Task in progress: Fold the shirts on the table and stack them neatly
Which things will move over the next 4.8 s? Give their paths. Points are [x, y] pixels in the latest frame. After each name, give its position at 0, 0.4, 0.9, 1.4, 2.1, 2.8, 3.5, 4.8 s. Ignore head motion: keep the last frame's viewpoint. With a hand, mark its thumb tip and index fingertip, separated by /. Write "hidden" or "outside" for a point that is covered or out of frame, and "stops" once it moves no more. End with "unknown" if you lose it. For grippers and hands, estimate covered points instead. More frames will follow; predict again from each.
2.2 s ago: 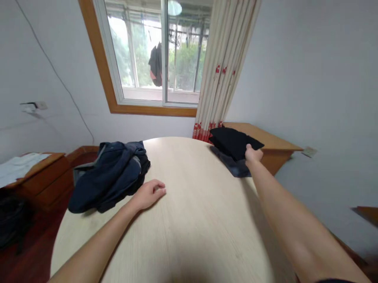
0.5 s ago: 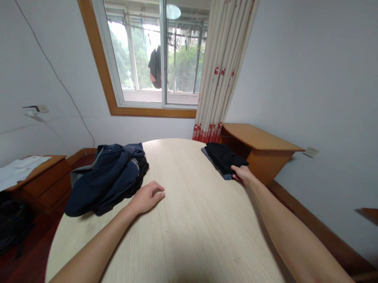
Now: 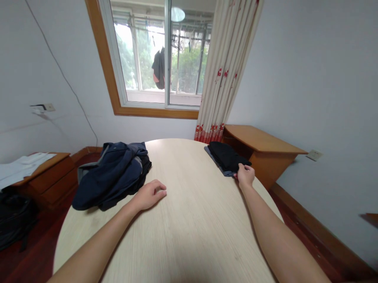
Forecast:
navy button-up shirt: [110, 176] [110, 176] [110, 178] [129, 177] [164, 188] [171, 194] [174, 203] [189, 223]
left hand: [166, 191]/[165, 190] [148, 171]/[149, 168] [129, 167]/[121, 157] [161, 182]/[163, 182] [168, 186]/[169, 184] [157, 178]/[147, 185] [155, 178]/[156, 171] [168, 189]/[167, 181]
right hand: [238, 164]/[241, 165] [209, 171]/[208, 174] [200, 180]/[200, 183] [199, 179]/[197, 175] [189, 192]/[185, 192] [212, 171]/[208, 169] [202, 222]/[197, 220] [195, 182]/[192, 176]

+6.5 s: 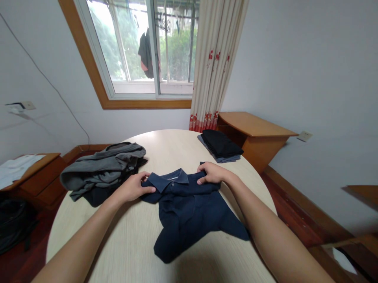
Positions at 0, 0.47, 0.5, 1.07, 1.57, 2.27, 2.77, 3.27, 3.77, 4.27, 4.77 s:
navy button-up shirt: [189, 207] [188, 197] [188, 196] [189, 196] [185, 191] [173, 194] [173, 174] [185, 166] [174, 164] [174, 165] [179, 163]
left hand: [155, 189]/[153, 179] [147, 172]/[146, 172] [146, 171]/[145, 172] [152, 179]/[146, 183] [137, 162]/[136, 161] [126, 161]/[126, 171] [19, 154]/[12, 177] [138, 116]/[125, 105] [159, 200]/[161, 183] [148, 193]/[150, 194] [156, 194]/[157, 196]
right hand: [199, 183]/[198, 178] [200, 158]/[201, 160] [202, 156]/[202, 158] [211, 147]/[210, 149] [220, 137]/[216, 149] [195, 171]/[197, 160] [247, 155]/[247, 152] [212, 125]/[215, 120] [198, 186]/[193, 173] [209, 174]/[213, 167] [221, 158]/[218, 155]

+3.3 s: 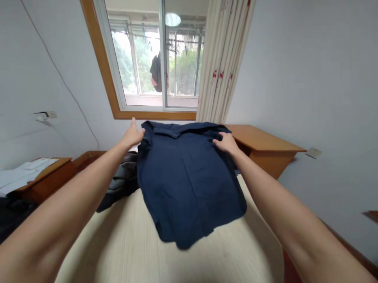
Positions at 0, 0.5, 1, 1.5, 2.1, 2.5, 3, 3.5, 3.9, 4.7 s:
navy button-up shirt: [186, 177] [175, 174] [175, 176] [180, 174] [183, 188] [183, 197] [183, 197] [183, 197] [184, 197] [196, 213]
left hand: [145, 128]/[135, 118] [158, 210]/[162, 193] [148, 201]/[150, 203] [156, 203]/[157, 206] [167, 239]/[164, 239] [176, 220]/[178, 226] [167, 204]/[167, 189] [152, 194]/[152, 189] [146, 194]/[150, 194] [142, 230]/[153, 228]
right hand: [214, 139]/[217, 134] [198, 198]/[194, 185] [210, 187]/[214, 180] [221, 171]/[219, 168] [237, 199]/[234, 200] [206, 183]/[203, 173] [194, 187]/[194, 177] [212, 182]/[215, 176] [224, 180]/[220, 180] [245, 198]/[244, 201]

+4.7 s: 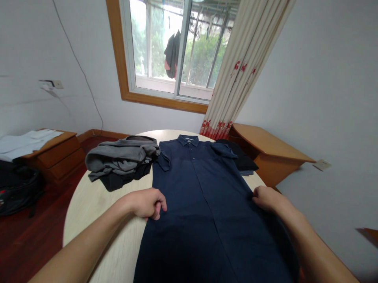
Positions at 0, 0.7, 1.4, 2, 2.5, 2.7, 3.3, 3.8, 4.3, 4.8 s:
navy button-up shirt: [204, 206] [197, 198] [197, 198] [197, 198] [197, 198] [197, 198] [195, 192] [194, 187] [199, 196] [199, 198]
crumpled gray and black clothes: [121, 160] [121, 160] [124, 153] [122, 156] [123, 150] stops
left hand: [155, 215]/[165, 214] [179, 191]/[178, 178] [170, 148]/[168, 149] [143, 170]/[152, 150] [147, 153]/[149, 144] [149, 150]/[147, 143] [163, 149]/[159, 148] [161, 144]/[160, 143] [163, 166]/[159, 155] [155, 171]/[157, 169]
right hand: [256, 199]/[255, 201] [197, 163]/[198, 156] [205, 162]/[203, 161] [205, 162]/[203, 161] unknown

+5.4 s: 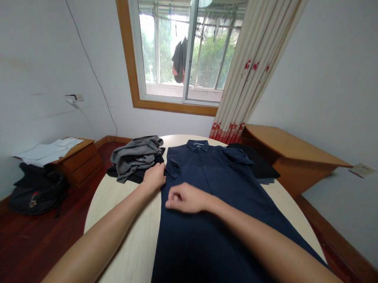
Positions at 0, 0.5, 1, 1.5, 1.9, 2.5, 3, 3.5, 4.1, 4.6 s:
navy button-up shirt: [213, 214] [213, 200] [215, 202] [210, 204] [206, 208] stops
left hand: [164, 176]/[165, 170] [164, 169]/[167, 166] [163, 170]/[167, 169] [168, 167]/[169, 169] [180, 160]/[174, 154] [176, 152]/[169, 147] [175, 148]/[169, 143] [181, 171]/[178, 162] [178, 169]/[176, 161] [183, 198]/[184, 183]
right hand: [165, 208]/[169, 206] [178, 160]/[178, 154] [186, 161]/[184, 156] [185, 161]/[183, 160] [185, 161]/[184, 160] [185, 160]/[184, 157] [185, 160]/[184, 154] [184, 160]/[184, 154] [183, 159]/[185, 155] [190, 160]/[187, 155]

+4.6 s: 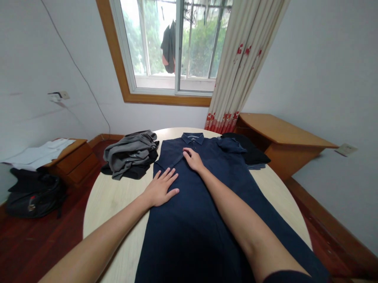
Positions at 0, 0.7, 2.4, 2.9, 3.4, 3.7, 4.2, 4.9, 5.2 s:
navy button-up shirt: [202, 202] [202, 202] [205, 194] [205, 190] [206, 189] [205, 189] [204, 188] [203, 195] [203, 195]
left hand: [179, 190]/[180, 175] [178, 197]/[179, 181] [183, 182]/[181, 184] [183, 182]/[181, 184] [183, 182]/[181, 184] [183, 182]/[181, 183] [183, 182]/[181, 183] [171, 168]/[169, 168] [160, 169]/[160, 164]
right hand: [184, 152]/[182, 148] [213, 163]/[211, 159] [226, 145]/[226, 147] [215, 146]/[216, 143] [217, 144]/[218, 141] [224, 139]/[222, 135] [225, 140]/[225, 138] [199, 166]/[201, 158] [199, 168]/[201, 160]

